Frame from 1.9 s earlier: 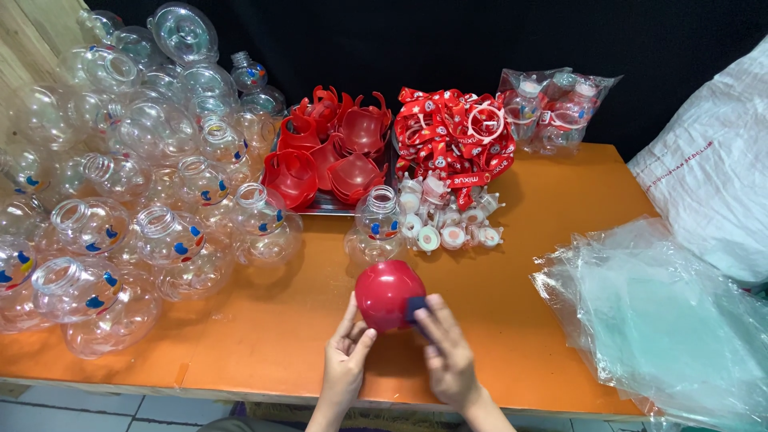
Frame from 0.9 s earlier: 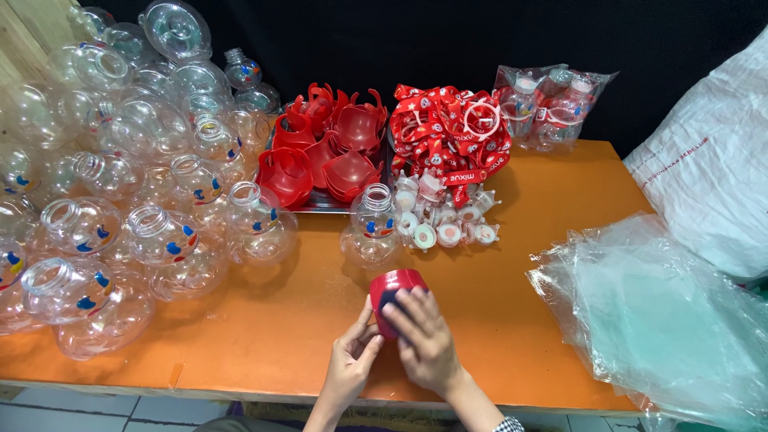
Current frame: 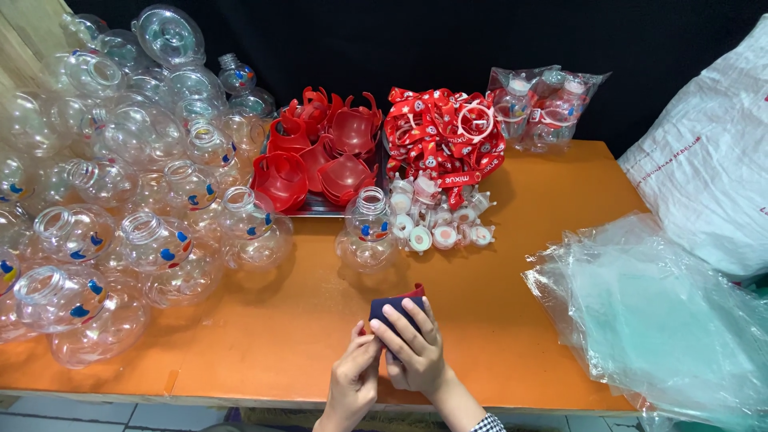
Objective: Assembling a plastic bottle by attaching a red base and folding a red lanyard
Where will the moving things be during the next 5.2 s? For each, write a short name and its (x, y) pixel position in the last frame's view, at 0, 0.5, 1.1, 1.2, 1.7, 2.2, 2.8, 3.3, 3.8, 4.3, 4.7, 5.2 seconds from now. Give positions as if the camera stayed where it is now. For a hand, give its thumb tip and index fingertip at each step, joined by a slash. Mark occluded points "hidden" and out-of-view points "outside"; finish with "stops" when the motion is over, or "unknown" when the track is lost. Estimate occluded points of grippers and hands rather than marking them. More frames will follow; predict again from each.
red plastic base shell: (397, 307) (393, 301) (374, 295) (374, 293) (385, 292) (390, 296) (391, 298) (383, 299) (379, 297) (390, 298) (399, 311) (384, 306)
dark blue cloth: (391, 311) (385, 309) (364, 308) (369, 304) (377, 303) (366, 313) (365, 314) (386, 297) (404, 290) (387, 304) (464, 286) (473, 274)
left hand: (378, 352)/(390, 344) (370, 348)/(380, 330) (367, 338)/(356, 293) (370, 334)/(358, 293) (372, 328)/(358, 280) (352, 337)/(357, 278) (336, 341)/(353, 280) (374, 334)/(364, 285) (378, 337)/(370, 295) (378, 340)/(368, 297) (363, 332)/(351, 299) (362, 330)/(350, 299)
right hand: (393, 351)/(375, 326) (389, 349)/(371, 323) (374, 347)/(355, 321) (378, 341)/(359, 314) (380, 342)/(365, 315) (372, 362)/(351, 333) (375, 357)/(350, 334) (390, 335)/(376, 308) (413, 315)/(403, 287) (395, 342)/(378, 314) (478, 295)/(477, 288) (448, 288)/(476, 258)

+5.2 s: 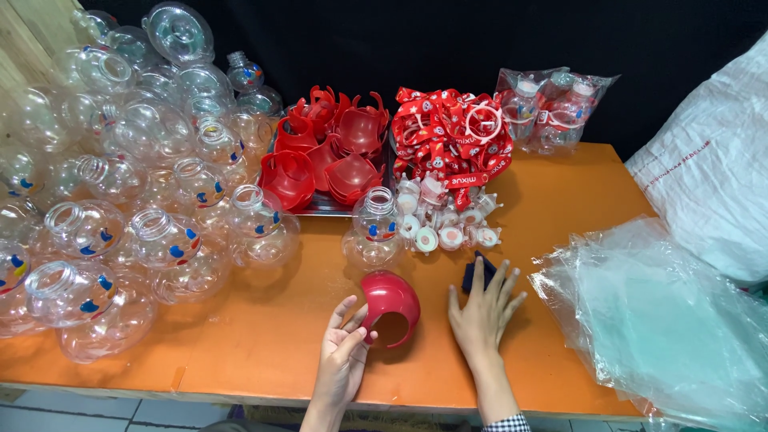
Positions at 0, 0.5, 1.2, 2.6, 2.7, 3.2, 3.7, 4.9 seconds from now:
red plastic base shell: (389, 305) (395, 309) (442, 296) (408, 241) (400, 245) (385, 256) stops
clear snowman-shaped bottle: (376, 230) (376, 230) (376, 230) (401, 304) stops
left hand: (366, 329)/(354, 298) (365, 332)/(353, 299) (383, 265)/(329, 224) (400, 350)/(375, 273) (401, 351)/(372, 266) (400, 350)/(382, 269) (403, 347)/(383, 267) (406, 346)/(382, 261)
right hand: (452, 288)/(481, 259) (403, 330)/(414, 285) (455, 299)/(464, 274) (426, 236)/(421, 221) (416, 237)/(410, 226) (412, 255)/(395, 237) (406, 259)/(403, 241) (410, 256)/(402, 238)

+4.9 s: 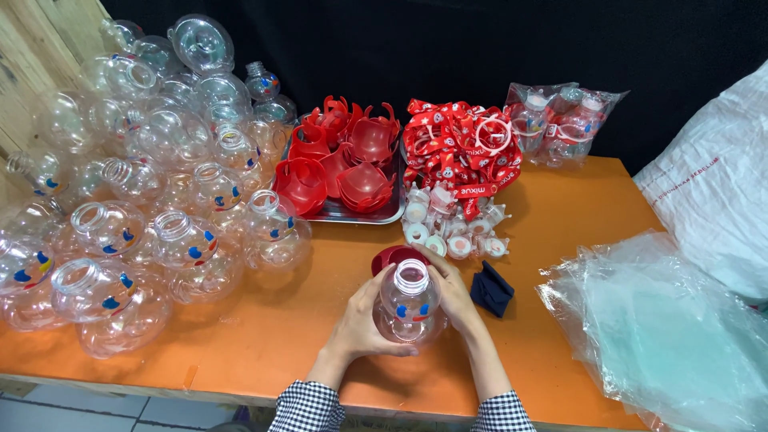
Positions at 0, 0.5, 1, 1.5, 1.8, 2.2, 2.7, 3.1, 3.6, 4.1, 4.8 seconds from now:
red plastic base shell: (396, 258) (391, 258) (393, 259) (395, 261) (406, 260) (404, 265) (401, 265) (398, 266) (383, 277) (403, 288) (402, 299)
clear snowman-shaped bottle: (409, 305) (408, 303) (408, 306) (413, 305) (414, 305) (415, 307) (414, 302) (413, 298) (382, 272) (403, 290) (404, 300)
left hand: (416, 351)/(394, 266) (417, 348)/(393, 264) (415, 351)/(389, 268) (420, 347)/(392, 273) (420, 350)/(395, 272) (419, 348)/(398, 285) (418, 344)/(394, 283) (412, 340)/(392, 282) (394, 310)/(362, 271) (410, 330)/(372, 268) (407, 346)/(375, 273)
right hand: (421, 262)/(413, 245) (417, 261)/(407, 246) (416, 261)/(414, 248) (420, 260)/(415, 248) (427, 264)/(427, 247) (427, 273)/(422, 255) (428, 275)/(421, 261) (437, 270)/(423, 262) (420, 284)/(415, 267) (445, 277)/(426, 264) (435, 274)/(412, 275)

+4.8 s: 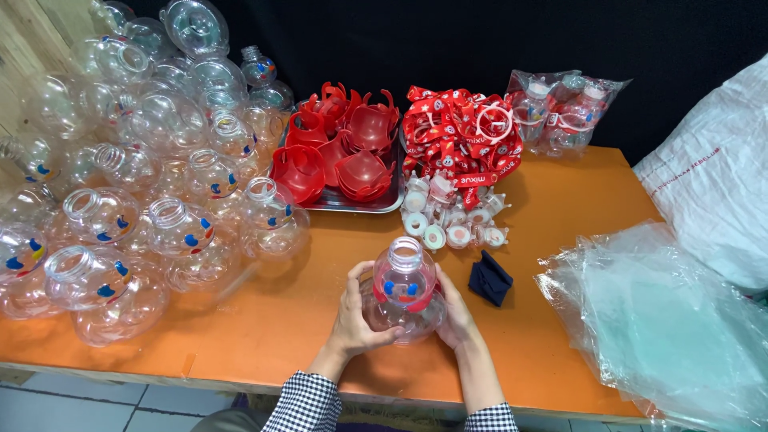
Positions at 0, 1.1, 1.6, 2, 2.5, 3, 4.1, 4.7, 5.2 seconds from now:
red plastic base shell: (402, 289) (406, 291) (406, 284) (407, 282) (404, 270) (404, 270) (404, 270) (404, 271) (395, 272)
clear snowman-shaped bottle: (403, 290) (407, 294) (407, 281) (409, 278) (404, 267) (404, 267) (404, 268) (406, 270) (399, 272)
white bottle cap: (458, 235) (458, 235) (458, 235) (458, 235) (458, 235) (458, 235) (456, 238) (469, 234) (419, 232)
left hand: (406, 336)/(375, 263) (409, 330)/(387, 264) (414, 319)/(382, 263) (415, 320)/(381, 261) (408, 303)/(375, 252) (407, 305)/(377, 251) (412, 306)/(377, 250) (414, 316)/(381, 250) (413, 316)/(383, 251)
right hand: (434, 264)/(411, 265) (441, 270)/(420, 268) (433, 287)/(433, 265) (430, 296)/(437, 267) (418, 290)/(433, 260) (422, 286)/(429, 258) (448, 255)/(449, 251) (472, 234)/(491, 205) (403, 247)/(419, 236)

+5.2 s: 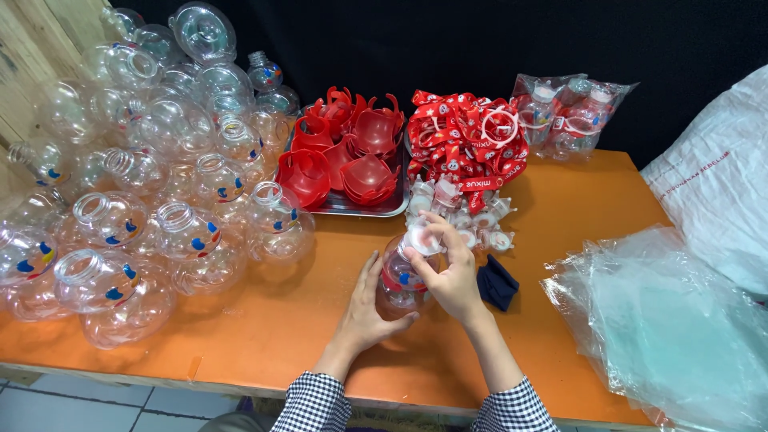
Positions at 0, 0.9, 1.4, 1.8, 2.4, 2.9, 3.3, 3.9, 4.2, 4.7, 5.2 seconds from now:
white bottle cap: (424, 238) (412, 242) (415, 243) (412, 240) (413, 241) (412, 240) (413, 244) (470, 220) (439, 244) stops
left hand: (417, 322)/(387, 255) (432, 278)/(404, 240) (440, 282)/(405, 239) (438, 280)/(404, 240) (438, 282)/(402, 241) (434, 280)/(402, 239) (431, 276)/(402, 240) (439, 278)/(404, 237) stops
right hand: (407, 252)/(424, 241) (413, 258)/(402, 236) (396, 247)/(423, 241) (425, 260)/(407, 242) (425, 260)/(422, 245) (397, 252)/(427, 249) (398, 265)/(409, 223) (458, 227)/(478, 209) (439, 269)/(440, 253) (450, 261)/(448, 240) (463, 251)/(464, 242)

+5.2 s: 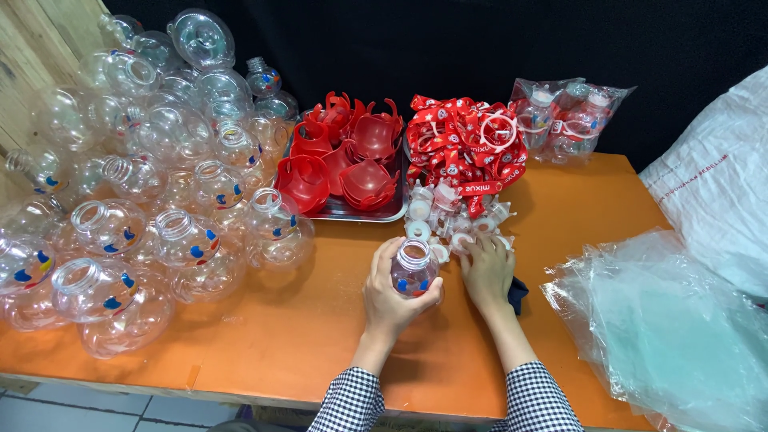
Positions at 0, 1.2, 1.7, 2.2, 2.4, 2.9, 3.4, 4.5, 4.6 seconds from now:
clear snowman-shaped bottle: (413, 274) (408, 277) (408, 279) (405, 280) (404, 280) (398, 284) (411, 280) stops
white bottle cap: (463, 244) (413, 245) (411, 251) (410, 253) (409, 252) (404, 246) (417, 248) stops
left hand: (440, 283)/(403, 243) (439, 287)/(406, 244) (437, 289)/(404, 246) (438, 287)/(404, 244) (435, 287)/(403, 244) (418, 270)/(403, 244) (438, 287)/(404, 245) stops
right hand: (463, 255)/(464, 246) (425, 262)/(409, 247) (422, 267)/(407, 255) (412, 258)/(407, 244) (407, 259)/(410, 246) (398, 249)/(416, 250) (421, 266)/(408, 241) (412, 269)/(417, 220) (410, 272)/(414, 209)

